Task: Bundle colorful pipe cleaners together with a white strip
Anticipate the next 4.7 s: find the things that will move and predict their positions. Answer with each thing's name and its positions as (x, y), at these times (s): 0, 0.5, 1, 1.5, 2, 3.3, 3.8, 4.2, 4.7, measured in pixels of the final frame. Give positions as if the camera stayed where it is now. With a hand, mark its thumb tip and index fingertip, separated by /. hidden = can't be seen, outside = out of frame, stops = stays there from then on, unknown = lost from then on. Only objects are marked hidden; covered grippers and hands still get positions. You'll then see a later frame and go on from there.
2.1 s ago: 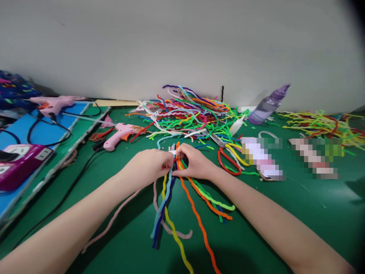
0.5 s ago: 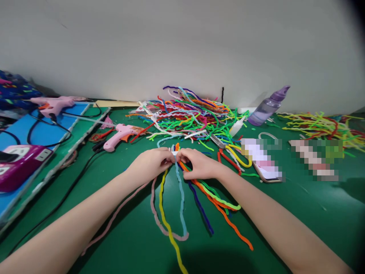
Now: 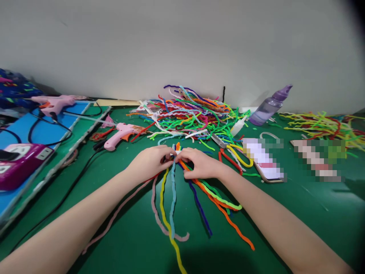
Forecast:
left hand: (173, 161)/(176, 158) (172, 161)/(175, 159) (173, 162)/(175, 160) (173, 163)/(173, 162) (172, 164)/(171, 163) stops
right hand: (187, 173)/(176, 164) (181, 158)/(180, 158) (181, 158)/(178, 155) (181, 158)/(179, 155) (180, 159)/(172, 151) (179, 159)/(173, 148) (178, 158)/(170, 149) stops

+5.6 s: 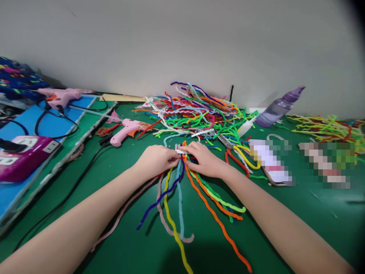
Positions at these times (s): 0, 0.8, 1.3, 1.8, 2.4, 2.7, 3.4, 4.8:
left hand: (177, 159)/(177, 161) (178, 153)/(175, 153) (181, 159)/(176, 153) (180, 159)/(176, 152) (181, 158)/(174, 149) (182, 158)/(181, 151) (182, 158)/(178, 151) (176, 153)/(174, 151)
right hand: (186, 163)/(178, 149) (185, 154)/(184, 154) (187, 154)/(187, 155) (184, 152)/(186, 154) (185, 151)/(186, 153) (186, 151)/(185, 153) (184, 152)/(186, 153) (182, 153)/(182, 153)

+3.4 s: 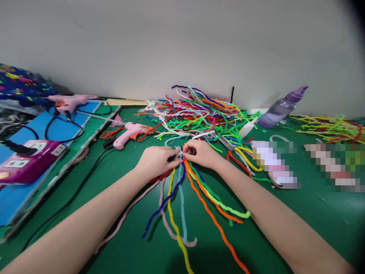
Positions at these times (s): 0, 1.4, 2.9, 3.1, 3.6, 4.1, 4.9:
left hand: (182, 160)/(179, 153) (177, 155)/(175, 154) (173, 157)/(170, 158) (177, 160)/(165, 164) (172, 168)/(169, 170) (170, 166)/(166, 168) (170, 167)/(171, 166)
right hand: (185, 154)/(186, 155) (182, 155)/(183, 155) (180, 158)/(179, 159) (182, 158)/(179, 159) (184, 157)/(179, 157) (184, 161)/(178, 162) (185, 160)/(177, 160)

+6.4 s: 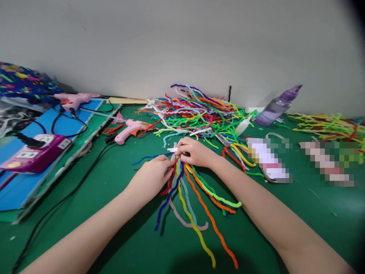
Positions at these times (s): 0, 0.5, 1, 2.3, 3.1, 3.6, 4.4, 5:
left hand: (173, 167)/(175, 168) (176, 163)/(171, 172) (178, 162)/(170, 166) (178, 162)/(184, 149) (179, 162)/(184, 148) (179, 162)/(184, 149) (181, 164)/(187, 155) (181, 164)/(187, 157)
right hand: (180, 156)/(176, 158) (181, 155)/(175, 157) (183, 144)/(177, 145) (190, 145)/(182, 140) (191, 172)/(181, 164) (193, 165)/(182, 158) (181, 141)/(185, 144) (182, 143)/(183, 145)

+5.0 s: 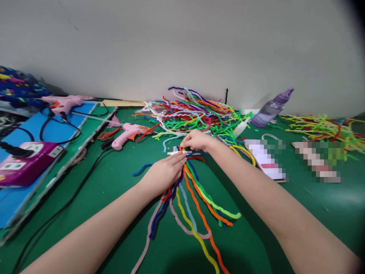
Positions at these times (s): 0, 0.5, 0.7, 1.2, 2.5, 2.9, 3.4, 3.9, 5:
left hand: (183, 169)/(189, 161) (182, 168)/(189, 161) (183, 168)/(189, 160) (174, 160)/(180, 157) (174, 171)/(169, 172) (174, 171)/(168, 175) (174, 167)/(167, 172) (173, 157)/(165, 168) (176, 169)/(173, 184)
right hand: (182, 147)/(183, 149) (182, 142)/(182, 137) (184, 147)/(180, 146) (186, 154)/(183, 153) (186, 158)/(182, 158) (184, 161)/(181, 160) (181, 163)/(179, 163) (182, 164)/(177, 163) (179, 168)/(178, 168)

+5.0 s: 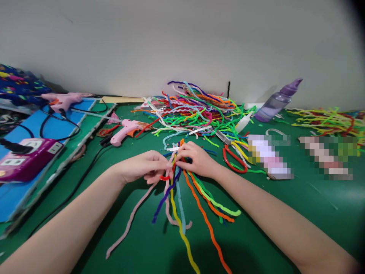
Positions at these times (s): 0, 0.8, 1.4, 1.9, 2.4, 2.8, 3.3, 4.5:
left hand: (173, 165)/(170, 180) (174, 176)/(168, 175) (171, 178)/(164, 175) (164, 182)/(166, 177) (164, 173)/(162, 174) (162, 167)/(163, 166) (162, 159)/(161, 159) (170, 155)/(167, 156)
right hand: (177, 164)/(177, 163) (178, 167)/(177, 162) (176, 180)/(171, 178) (176, 187)/(172, 185) (177, 171)/(177, 173) (180, 162)/(173, 161) (179, 163)/(174, 162) (188, 153)/(185, 154)

